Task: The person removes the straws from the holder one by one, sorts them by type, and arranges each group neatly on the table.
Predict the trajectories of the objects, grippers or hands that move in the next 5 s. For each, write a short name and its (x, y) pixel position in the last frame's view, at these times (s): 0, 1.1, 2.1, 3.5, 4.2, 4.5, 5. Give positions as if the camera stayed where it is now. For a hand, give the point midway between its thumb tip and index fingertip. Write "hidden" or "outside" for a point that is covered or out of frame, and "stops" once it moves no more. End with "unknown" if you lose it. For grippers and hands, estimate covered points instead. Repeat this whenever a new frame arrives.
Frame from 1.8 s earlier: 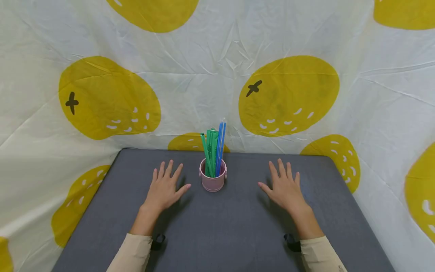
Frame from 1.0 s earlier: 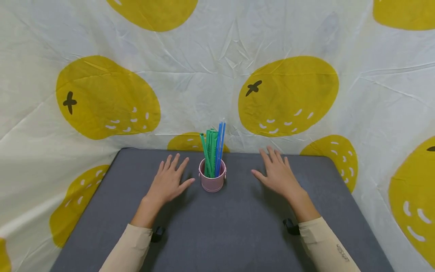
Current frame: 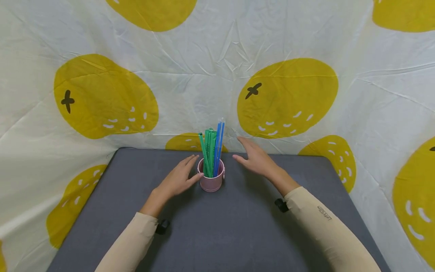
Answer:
blue wrapped straw: (220, 150) (220, 150) (221, 148) (249, 126) (246, 157) (243, 169) (239, 184)
right hand: (240, 147) (226, 142) (227, 139) (257, 113) (252, 144) (249, 155) (243, 170)

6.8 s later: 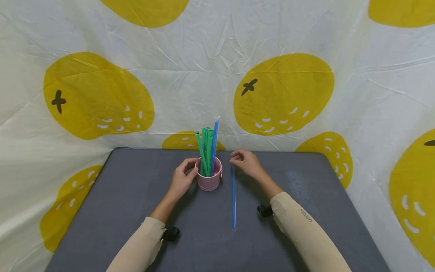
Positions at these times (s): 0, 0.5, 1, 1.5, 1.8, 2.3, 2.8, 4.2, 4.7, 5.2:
blue wrapped straw: (215, 147) (215, 147) (215, 147) (217, 145) (219, 139) (229, 125) (239, 126) (246, 180) (244, 188) (243, 189)
right hand: (235, 159) (224, 144) (219, 141) (220, 139) (223, 133) (233, 113) (243, 110) (249, 163) (246, 173) (246, 174)

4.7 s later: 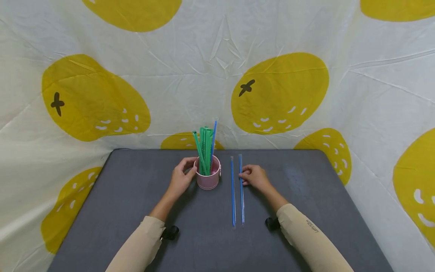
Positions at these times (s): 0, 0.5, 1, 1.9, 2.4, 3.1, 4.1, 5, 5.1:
blue wrapped straw: (213, 147) (213, 147) (213, 147) (213, 147) (213, 147) (213, 147) (225, 131) (251, 129) (253, 135)
right hand: (245, 174) (245, 175) (244, 176) (236, 155) (222, 143) (217, 143) (232, 119) (257, 117) (259, 122)

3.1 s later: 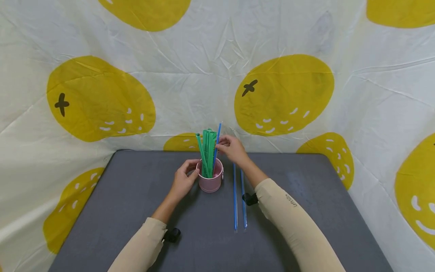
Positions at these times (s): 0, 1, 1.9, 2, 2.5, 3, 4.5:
blue wrapped straw: (216, 149) (229, 133) (255, 131) (257, 137) (258, 162) (256, 185) (250, 195)
right hand: (221, 145) (236, 121) (261, 119) (263, 124) (263, 145) (260, 167) (254, 179)

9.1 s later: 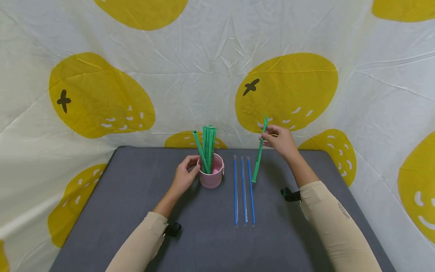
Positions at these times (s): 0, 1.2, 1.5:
green wrapped straw: (260, 150) (261, 188) (261, 191)
right hand: (266, 131) (265, 169) (263, 172)

